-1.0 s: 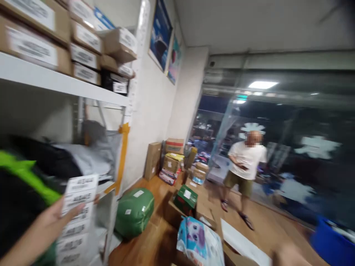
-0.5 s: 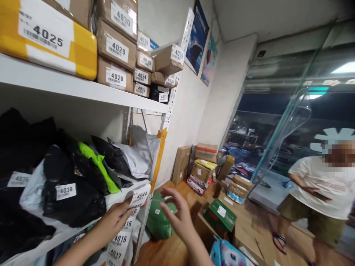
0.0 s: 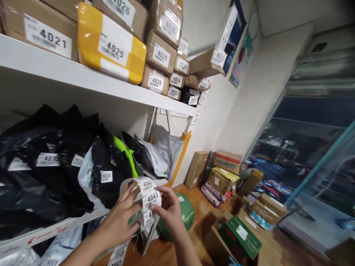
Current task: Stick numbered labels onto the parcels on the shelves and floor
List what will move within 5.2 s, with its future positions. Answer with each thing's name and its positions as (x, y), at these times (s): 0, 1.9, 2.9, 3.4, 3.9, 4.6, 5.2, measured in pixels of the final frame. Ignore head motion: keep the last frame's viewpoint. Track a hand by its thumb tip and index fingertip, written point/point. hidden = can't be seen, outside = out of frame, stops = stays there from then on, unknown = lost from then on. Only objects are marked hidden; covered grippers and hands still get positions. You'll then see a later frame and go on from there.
strip of numbered labels: (145, 203) (130, 202) (144, 184) (135, 192) (120, 200) (123, 212) (119, 198)
large black mailer bag: (106, 174) hidden (107, 173) (111, 168) (120, 166) (121, 170) (134, 165)
neon green mailer bag: (126, 155) (133, 149) (136, 148) (134, 154) stops
right hand: (151, 210)/(157, 191) (142, 165)/(130, 168) (146, 166)/(144, 167) (132, 170)/(125, 170) (120, 171)/(113, 176) (120, 179)/(121, 189) (121, 164)/(115, 167)

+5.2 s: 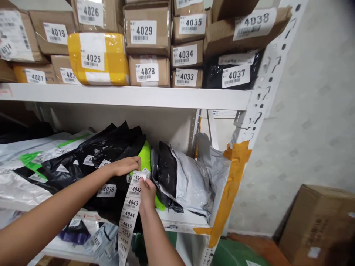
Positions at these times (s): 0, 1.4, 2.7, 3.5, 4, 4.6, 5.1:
strip of numbered labels: (130, 214) (154, 231) (172, 221) (151, 217) (149, 224) (165, 218) (193, 221)
neon green mailer bag: (146, 164) (144, 157) (142, 163) stops
thin white mailer bag: hidden hidden (164, 183) (160, 165) (157, 166) (160, 194) (160, 194)
small black mailer bag: (167, 171) (167, 171) (175, 166) (169, 170) (168, 170) (169, 163) (167, 175)
light grey mailer bag: (192, 183) (192, 183) (192, 183) (192, 183) (192, 183) (192, 183) (197, 174)
left hand: (140, 166)/(138, 175) (145, 184)/(145, 190) (172, 177)/(169, 173) (157, 183)/(158, 183) (156, 179)/(158, 179) (161, 183)/(167, 174) (153, 186)/(156, 177)
right hand: (140, 175)/(138, 176) (155, 208)/(153, 199) (188, 184)/(182, 180) (156, 187)/(157, 190) (155, 189)/(158, 201) (175, 194)/(173, 192) (199, 207)/(199, 203)

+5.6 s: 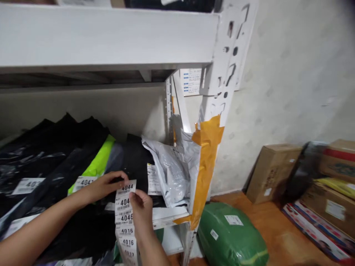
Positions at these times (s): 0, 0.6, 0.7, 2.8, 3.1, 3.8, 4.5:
strip of numbered labels: (126, 222) (122, 223) (121, 222) hidden hidden (166, 208) (161, 219)
light grey mailer bag: (168, 174) (168, 174) (168, 174) hidden hidden (159, 169) (160, 169)
right hand: (128, 192)/(126, 190) (130, 188)/(131, 199) (126, 189)/(130, 197) unknown

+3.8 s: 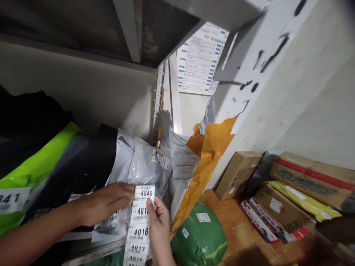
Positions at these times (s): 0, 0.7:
strip of numbered labels: (140, 225) (131, 238)
left hand: (134, 191)/(127, 205) (140, 187)/(135, 194)
right hand: (148, 197)/(142, 196) (139, 202)/(133, 206)

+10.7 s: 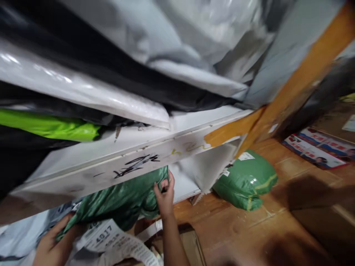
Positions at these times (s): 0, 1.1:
dark green mailer bag: (119, 199) (131, 206)
right hand: (158, 182)/(164, 175) (112, 200)/(124, 202)

